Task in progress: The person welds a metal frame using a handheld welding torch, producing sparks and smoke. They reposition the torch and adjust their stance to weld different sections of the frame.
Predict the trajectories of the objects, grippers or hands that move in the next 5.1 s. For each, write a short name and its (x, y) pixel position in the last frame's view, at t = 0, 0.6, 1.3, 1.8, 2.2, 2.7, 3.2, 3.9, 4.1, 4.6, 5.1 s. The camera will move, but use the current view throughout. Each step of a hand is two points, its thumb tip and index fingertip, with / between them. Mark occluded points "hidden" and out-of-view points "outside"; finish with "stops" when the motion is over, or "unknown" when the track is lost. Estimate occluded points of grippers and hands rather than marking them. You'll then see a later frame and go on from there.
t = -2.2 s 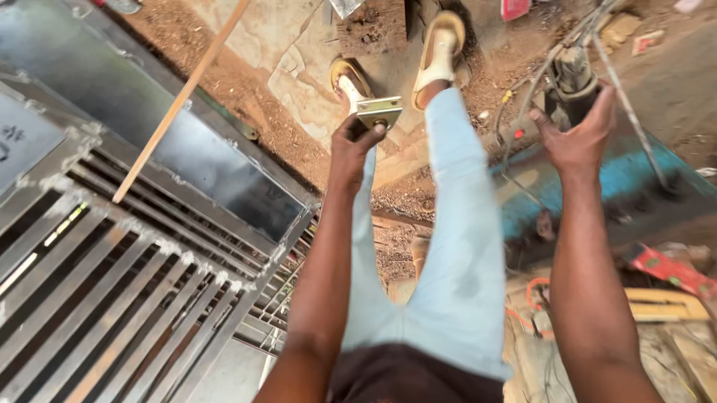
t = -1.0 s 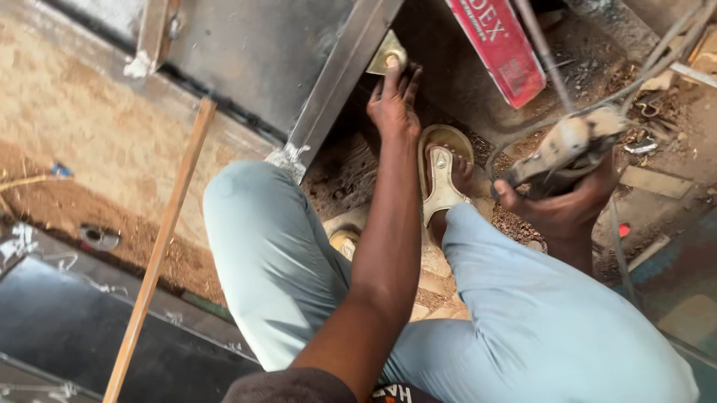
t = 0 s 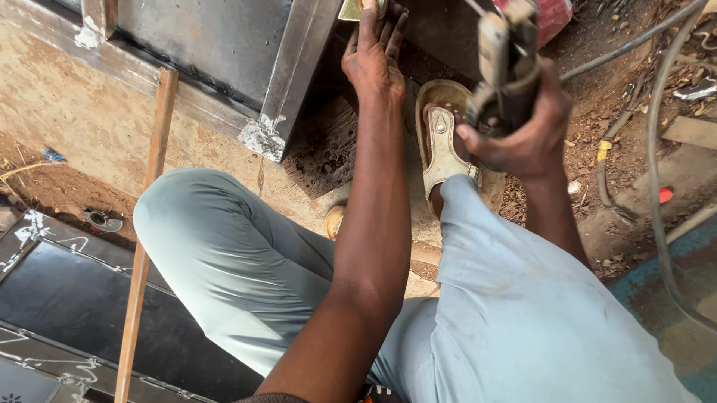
welding electrode holder: (504, 76) (478, 43) (505, 35) (498, 30) (499, 30) (494, 32) (551, 49) (576, 103) (574, 98) (562, 92) (436, 95)
brass-colored roller wheel bracket: (361, 7) outside (365, 0) outside outside (362, 0) outside stops
left hand: (370, 11)/(375, 6) (368, 6)/(375, 3) (364, 7)/(373, 4) (363, 6)/(372, 4) (362, 5)/(371, 4) (356, 11)/(366, 2) (360, 5)/(371, 4) (365, 3)/(372, 3) (359, 3)/(374, 5) (345, 5)/(368, 27) (399, 82)/(413, 80)
right hand: (464, 124)/(503, 77) (449, 82)/(474, 33) (482, 73)/(503, 25) (475, 58)/(476, 27) (476, 56)/(478, 30) (472, 59)/(474, 35) (494, 108)/(540, 53) (519, 138)/(583, 81) (515, 138)/(579, 81) (504, 132)/(573, 73) (417, 141)/(450, 79)

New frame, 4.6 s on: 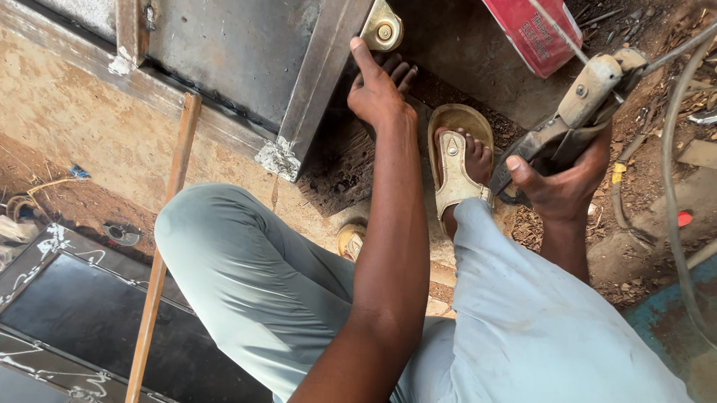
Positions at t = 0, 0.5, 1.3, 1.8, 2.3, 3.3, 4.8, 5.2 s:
welding electrode holder: (571, 123) (447, 125) (414, 113) (412, 110) (412, 109) stops
left hand: (359, 40)/(381, 58) (410, 111)/(424, 109) (415, 164)/(420, 155) (413, 159)/(419, 156) (411, 160)/(416, 152) (412, 156)/(419, 146) stops
right hand: (514, 161)/(582, 105) (427, 169)/(460, 111) (396, 158)/(427, 121) (393, 150)/(424, 114) (394, 151)/(424, 110) (393, 153)/(422, 110) (393, 146)/(425, 105) (387, 148)/(422, 105)

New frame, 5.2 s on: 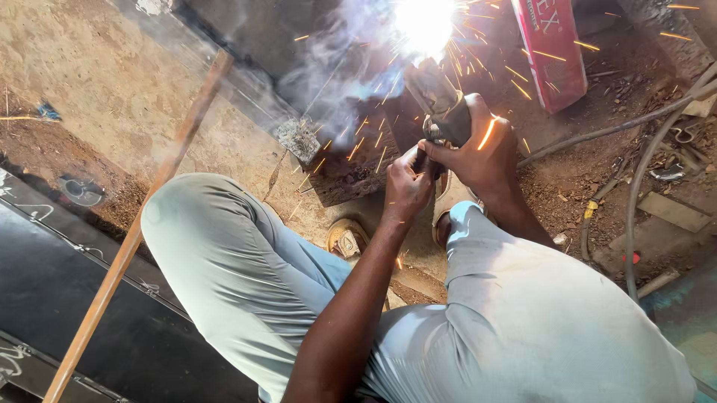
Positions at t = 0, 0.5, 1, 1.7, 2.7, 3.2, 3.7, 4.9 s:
right hand: (421, 143)/(461, 109) (419, 144)/(454, 110) (422, 143)/(458, 107) (418, 143)/(453, 110) (418, 142)/(453, 105) (417, 140)/(451, 108) (418, 142)/(454, 105) (415, 138)/(444, 107)

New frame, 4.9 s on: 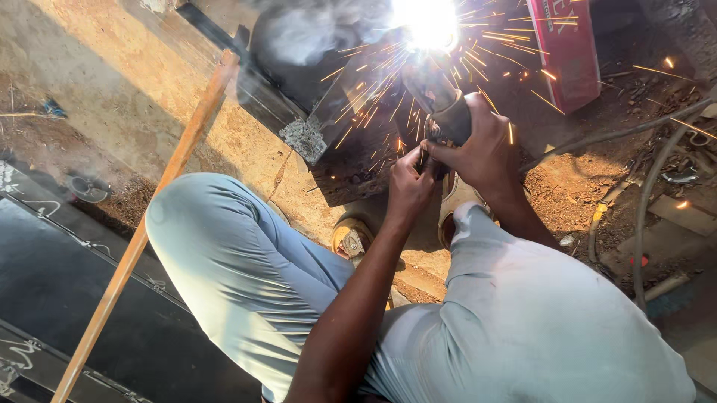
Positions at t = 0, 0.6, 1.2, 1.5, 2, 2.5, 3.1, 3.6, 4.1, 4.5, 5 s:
right hand: (423, 141)/(454, 109) (423, 146)/(455, 112) (424, 138)/(457, 106) (424, 139)/(458, 112) (424, 146)/(455, 107) (425, 142)/(458, 111) (426, 141)/(456, 107) (422, 148)/(461, 99) (417, 145)/(458, 95) stops

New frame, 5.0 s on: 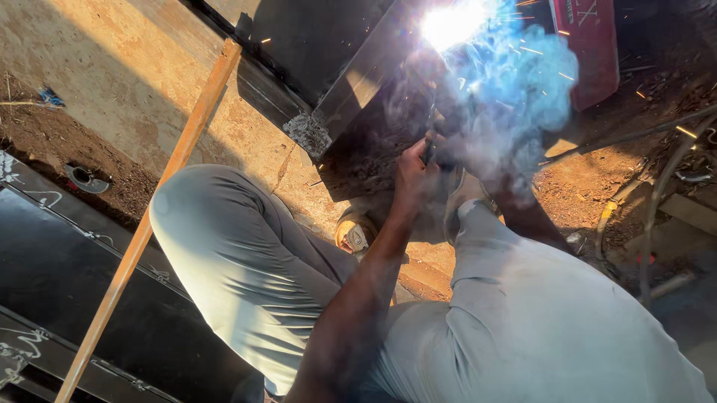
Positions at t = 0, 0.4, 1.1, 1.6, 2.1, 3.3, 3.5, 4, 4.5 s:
welding electrode holder: (446, 98) (443, 98) (444, 102) (442, 99) (443, 102) (430, 114) (430, 111) (435, 103) (440, 103)
left hand: (440, 152)/(449, 147) (442, 147)/(444, 145) (430, 156)/(446, 144) (440, 143)/(443, 142) (437, 145)/(446, 143) (432, 147)/(436, 138) (432, 145)/(439, 138) (428, 148)/(437, 137) (429, 144)/(439, 130)
right hand: (423, 142)/(469, 88) (429, 142)/(474, 92) (426, 135)/(473, 95) (430, 137)/(449, 110) (434, 133)/(458, 107) (431, 143)/(449, 96) (429, 142)/(455, 95) (431, 125)/(456, 104) (432, 125)/(455, 104)

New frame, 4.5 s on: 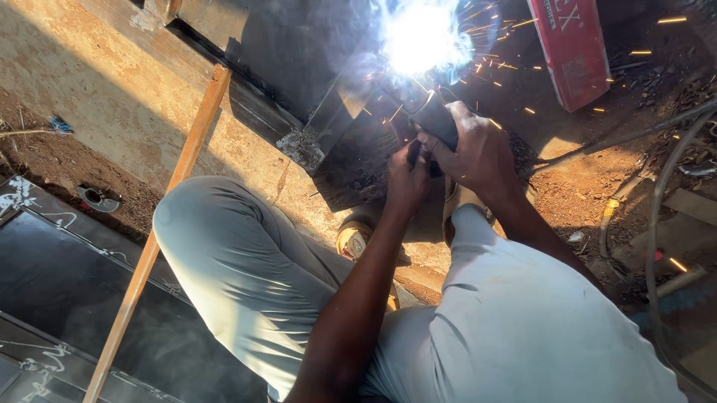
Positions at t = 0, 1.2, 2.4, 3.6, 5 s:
welding electrode holder: (428, 112) (434, 109) (437, 102) (438, 103) (450, 121)
left hand: (421, 152)/(430, 138) (459, 136)/(461, 137) (464, 135)/(465, 125) (456, 138)/(456, 126) (470, 157)/(470, 152)
right hand: (419, 136)/(442, 113) (439, 137)/(464, 110) (442, 130)/(465, 96) (446, 130)/(468, 107) (458, 156)/(479, 105)

